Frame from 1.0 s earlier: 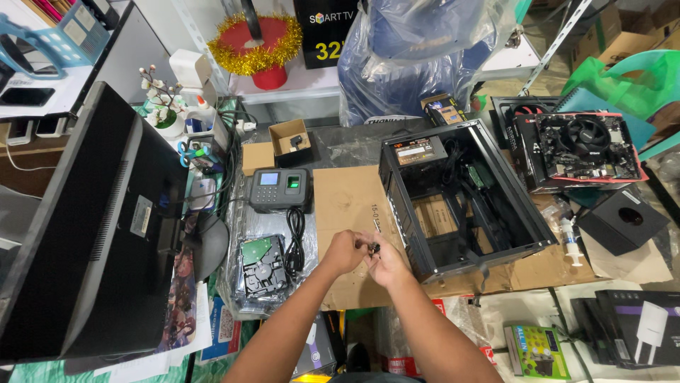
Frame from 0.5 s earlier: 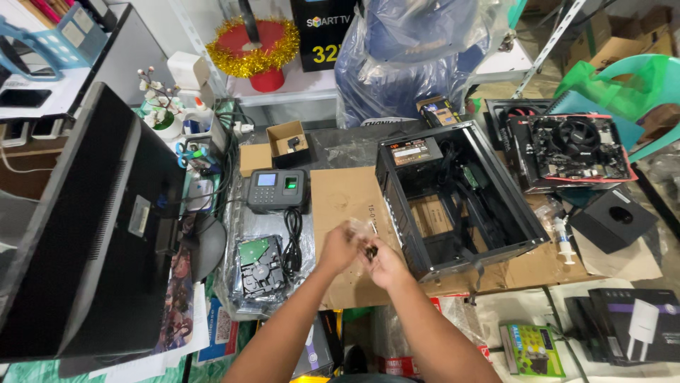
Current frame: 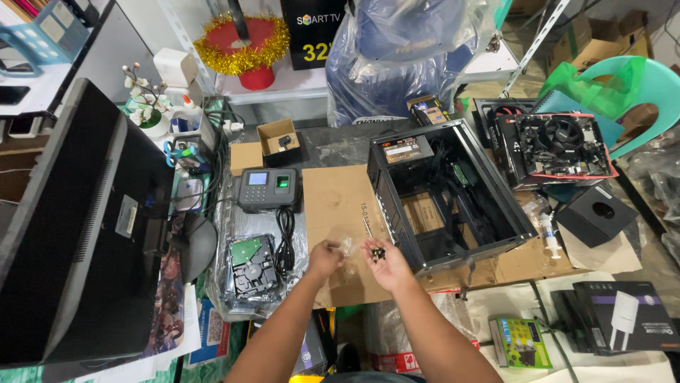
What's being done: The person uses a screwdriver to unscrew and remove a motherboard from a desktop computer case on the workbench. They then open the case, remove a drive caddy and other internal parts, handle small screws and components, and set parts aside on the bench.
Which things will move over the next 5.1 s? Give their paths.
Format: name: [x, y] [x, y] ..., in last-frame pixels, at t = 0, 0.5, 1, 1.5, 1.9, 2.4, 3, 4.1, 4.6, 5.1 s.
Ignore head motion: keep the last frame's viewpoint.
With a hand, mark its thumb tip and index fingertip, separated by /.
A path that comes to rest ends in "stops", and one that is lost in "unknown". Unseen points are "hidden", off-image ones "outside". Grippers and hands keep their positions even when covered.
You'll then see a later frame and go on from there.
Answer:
bunch of small black screws: [377, 253] [361, 241] [352, 237] [348, 236] stops
small clear plastic bag: [344, 247] hidden hidden hidden [365, 257] stops
left hand: [341, 249]/[342, 242] [342, 231]/[360, 232] [344, 217]/[362, 209] [324, 211]/[363, 203] [327, 213]/[359, 201] [310, 212]/[360, 202] [310, 212]/[359, 202] [309, 207]/[364, 203] [313, 210]/[363, 208] [309, 211]/[358, 209]
right hand: [381, 235]/[370, 238] [381, 224]/[354, 226] [389, 211]/[358, 204] [355, 236]/[355, 230] [354, 237]/[359, 230] [349, 232]/[351, 228] [348, 230]/[351, 230] [359, 209]/[357, 212] [345, 234]/[347, 230] [353, 228]/[349, 226]

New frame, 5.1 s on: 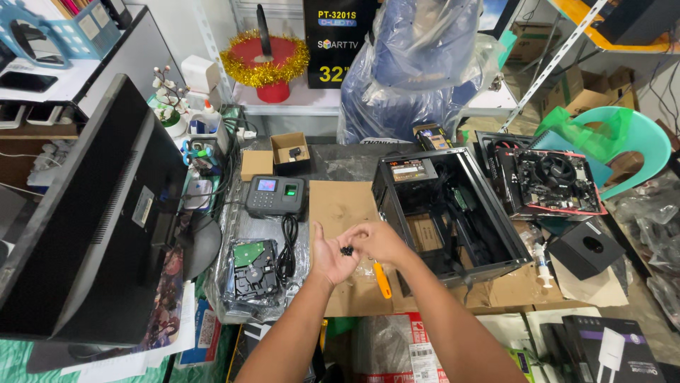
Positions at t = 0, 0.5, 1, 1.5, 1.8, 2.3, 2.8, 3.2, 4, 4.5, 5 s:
bunch of small black screws: [346, 250] [349, 254] [345, 252] [341, 256] [339, 258] [336, 262] hidden hidden hidden hidden [262, 236]
left hand: [313, 222]/[361, 224] [317, 222]/[366, 226] [315, 225]/[365, 223] [330, 232]/[358, 234] [359, 248]/[358, 254] [342, 249]/[340, 254] [326, 240]/[327, 250] [313, 226]/[312, 227] [267, 240]/[269, 239] [265, 242]/[273, 236] [331, 242]/[344, 247]
right hand: [354, 241]/[351, 240] [352, 245]/[356, 242] [350, 248]/[351, 249] [344, 249]/[347, 247] [361, 228]/[361, 235] [359, 240]/[358, 244] [354, 246]/[352, 251] [353, 254]/[352, 258] [358, 262]/[357, 273] [356, 264]/[354, 271] [346, 239]/[337, 243]

